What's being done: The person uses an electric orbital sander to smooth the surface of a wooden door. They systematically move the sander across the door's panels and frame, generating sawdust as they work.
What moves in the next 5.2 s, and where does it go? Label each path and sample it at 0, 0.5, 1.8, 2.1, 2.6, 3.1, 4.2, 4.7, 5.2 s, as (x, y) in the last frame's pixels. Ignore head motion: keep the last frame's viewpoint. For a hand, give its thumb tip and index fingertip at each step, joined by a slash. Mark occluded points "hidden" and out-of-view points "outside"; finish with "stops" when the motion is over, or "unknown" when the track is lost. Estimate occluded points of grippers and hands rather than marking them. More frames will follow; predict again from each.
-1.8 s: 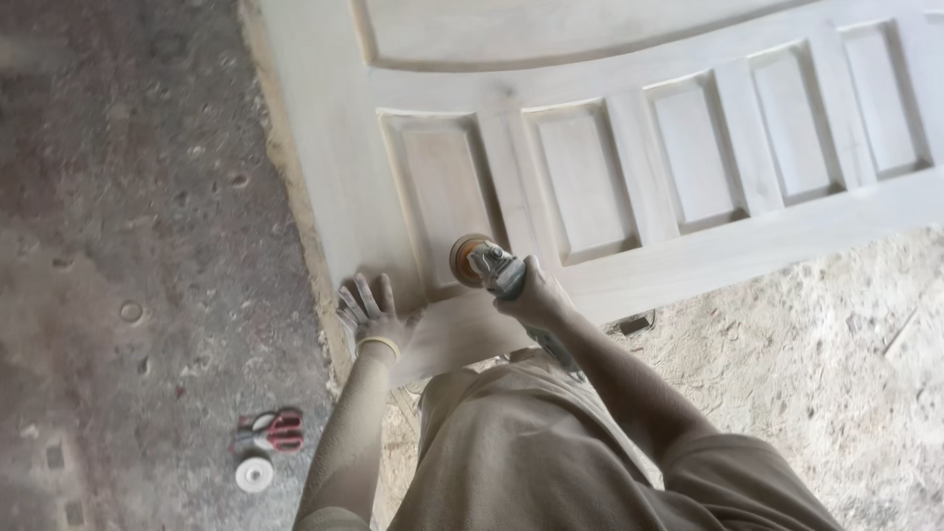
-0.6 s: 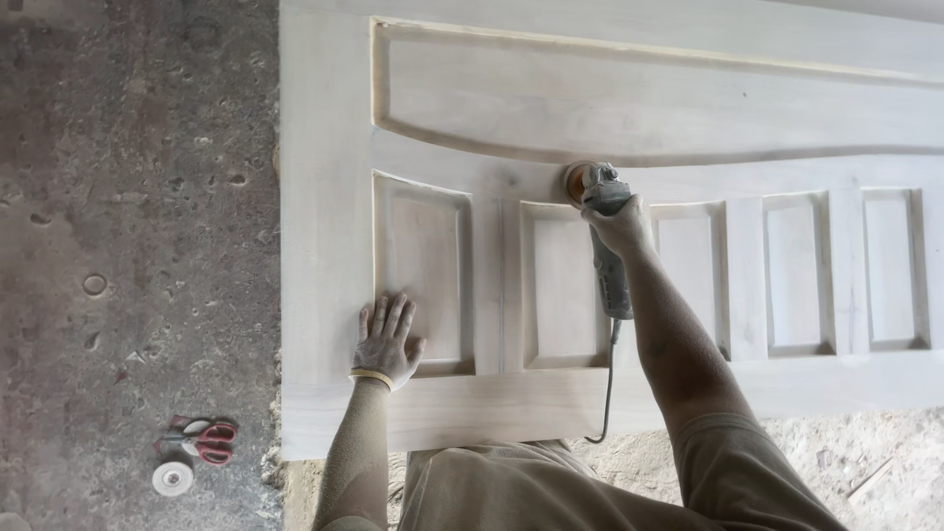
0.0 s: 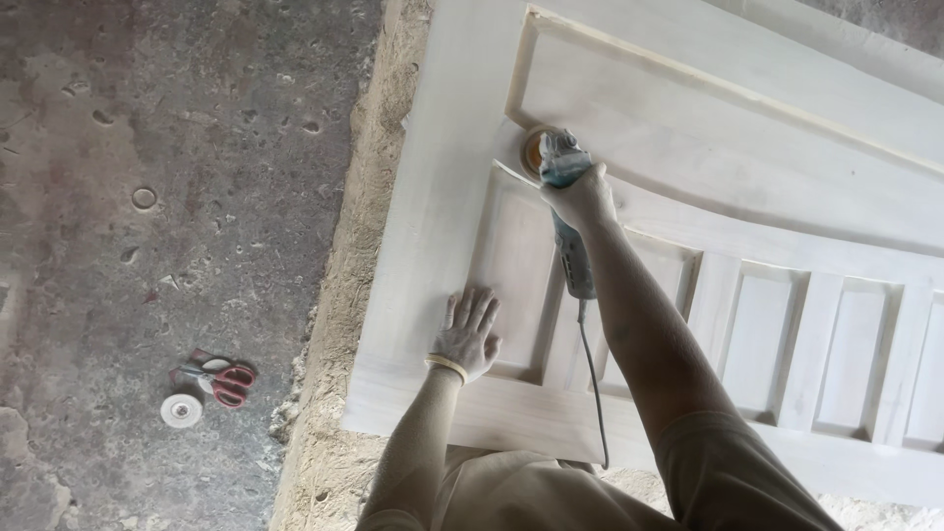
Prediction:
teal corded electric sander: (565, 192) (566, 189) (758, 240) (802, 251) (640, 213) (490, 155) (503, 143) (585, 193) (503, 167)
left hand: (499, 339)/(495, 299) (503, 334)/(499, 297) (492, 265)/(442, 246) (515, 260)/(470, 235) (503, 257)/(490, 233) (419, 284)/(392, 248) (423, 280)/(397, 243) (426, 278)/(399, 240) (436, 279)/(408, 241)
right hand: (543, 187)/(591, 173) (545, 190)/(589, 172) (742, 234)/(786, 232) (782, 237)/(834, 252) (619, 211)/(664, 199) (468, 159)/(518, 133) (476, 133)/(532, 121) (556, 174)/(596, 168) (483, 161)/(542, 149)

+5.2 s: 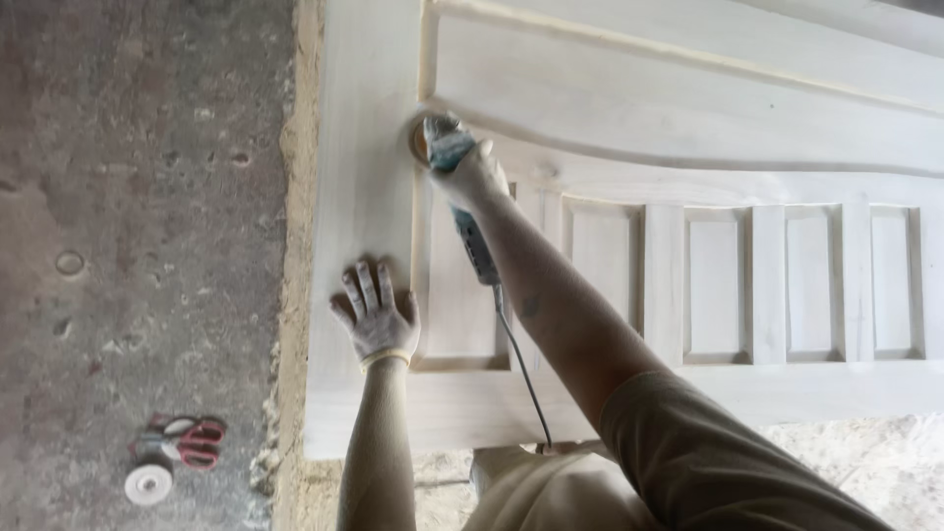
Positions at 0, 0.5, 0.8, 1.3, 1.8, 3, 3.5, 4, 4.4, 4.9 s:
teal corded electric sander: (456, 174) (595, 205) (666, 216) (770, 228) (861, 224) (716, 197) (873, 209) (903, 181) outside outside
left hand: (411, 293)/(378, 260) (416, 294)/(384, 263) (423, 293)/(390, 261) (564, 267)/(508, 251) (551, 288)/(501, 261) (541, 262)/(488, 252) (633, 210)/(584, 190) (771, 193)/(741, 161) (796, 206)/(771, 154) (783, 214)/(773, 153)
right hand: (435, 171)/(489, 151) (577, 203)/(619, 190) (648, 215)/(686, 205) (755, 226)/(790, 216) (844, 210)/(890, 214) (703, 201)/(732, 186) (860, 204)/(892, 205) (891, 185)/(917, 183) outside outside

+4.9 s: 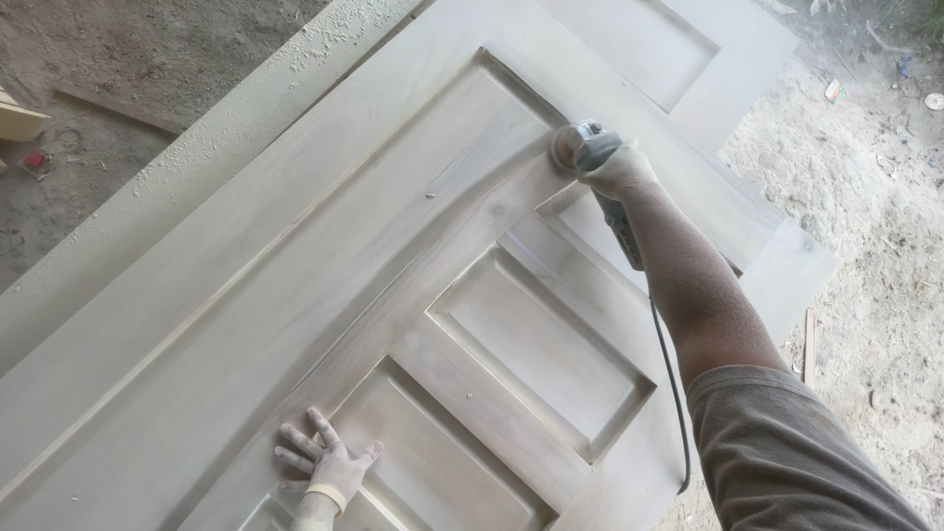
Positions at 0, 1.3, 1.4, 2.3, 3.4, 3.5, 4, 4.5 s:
teal corded electric sander: (602, 176) outside outside outside (547, 217) (566, 207) (445, 323) outside
left hand: (382, 445)/(309, 409) outside outside outside (317, 448)/(251, 445) (321, 452)/(254, 449) (330, 474)/(273, 456) outside
right hand: (579, 181)/(625, 152) outside/(357, 504) outside outside/(307, 518) (521, 223)/(576, 190) (532, 205)/(580, 180) (420, 341)/(455, 291) outside/(299, 520)

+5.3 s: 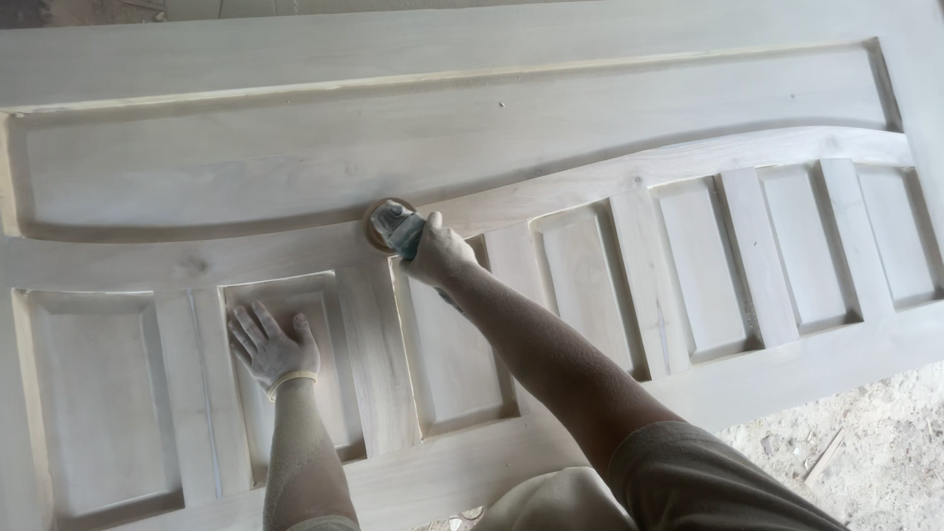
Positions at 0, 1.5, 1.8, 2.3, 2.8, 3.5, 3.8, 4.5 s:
teal corded electric sander: (411, 242) (787, 142) (859, 154) (730, 158) (558, 199) (343, 218) (433, 204) (595, 174)
left hand: (297, 319)/(251, 305) (568, 172)/(535, 135) (576, 171)/(543, 134) (586, 178)/(559, 145) (372, 235)/(338, 215) unknown
right hand: (409, 270)/(435, 234) (773, 136)/(809, 140) (839, 138)/(875, 150) (714, 152)/(758, 146) (537, 205)/(573, 181) (335, 241)/(368, 198) (421, 219)/(456, 188) (579, 175)/(618, 162)

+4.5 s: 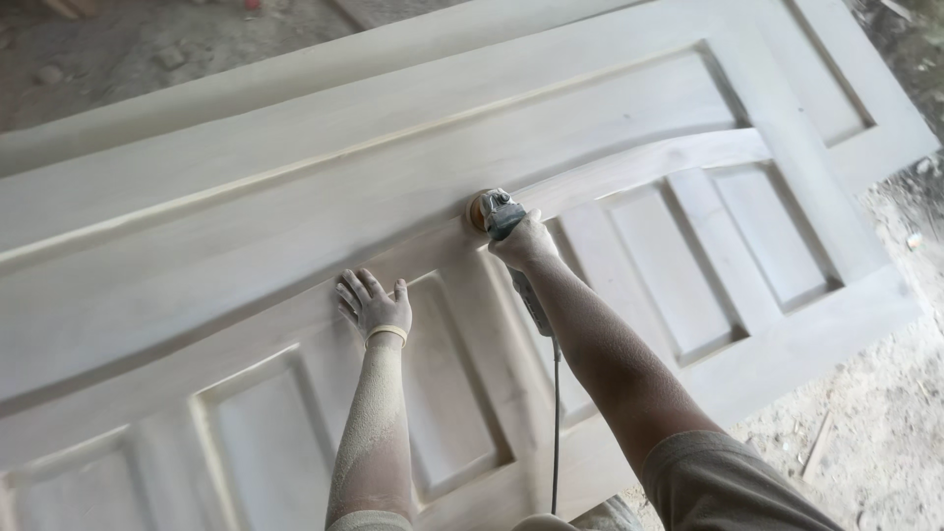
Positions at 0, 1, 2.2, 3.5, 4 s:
teal corded electric sander: (510, 239) (778, 143) (403, 331) (219, 346) (424, 281)
left hand: (400, 281)/(357, 269) (493, 230)/(445, 204) (169, 457)/(124, 446) outside (241, 369)/(191, 369)
right hand: (494, 245)/(530, 220) (754, 134)/(788, 137) (381, 344)/(416, 299) (210, 368)/(242, 310) (407, 289)/(440, 256)

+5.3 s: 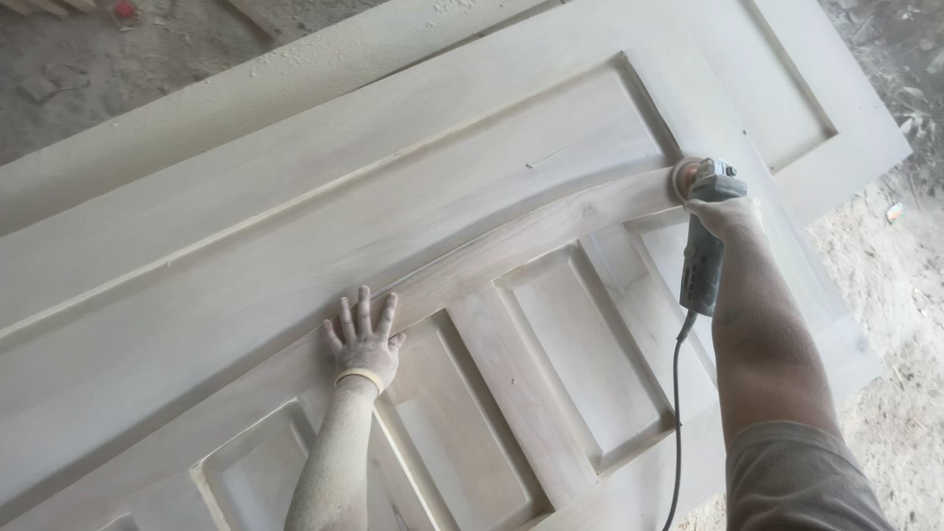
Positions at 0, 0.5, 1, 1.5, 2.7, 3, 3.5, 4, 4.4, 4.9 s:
teal corded electric sander: (710, 217) (526, 293) (481, 323) (389, 425) outside outside outside outside outside outside
left hand: (402, 332)/(393, 292) (378, 345)/(349, 290) (274, 530)/(237, 495) outside outside outside outside outside outside outside
right hand: (684, 208)/(720, 196) (500, 295)/(551, 263) (452, 335)/(447, 294) (367, 420)/(367, 396) outside outside outside outside outside outside

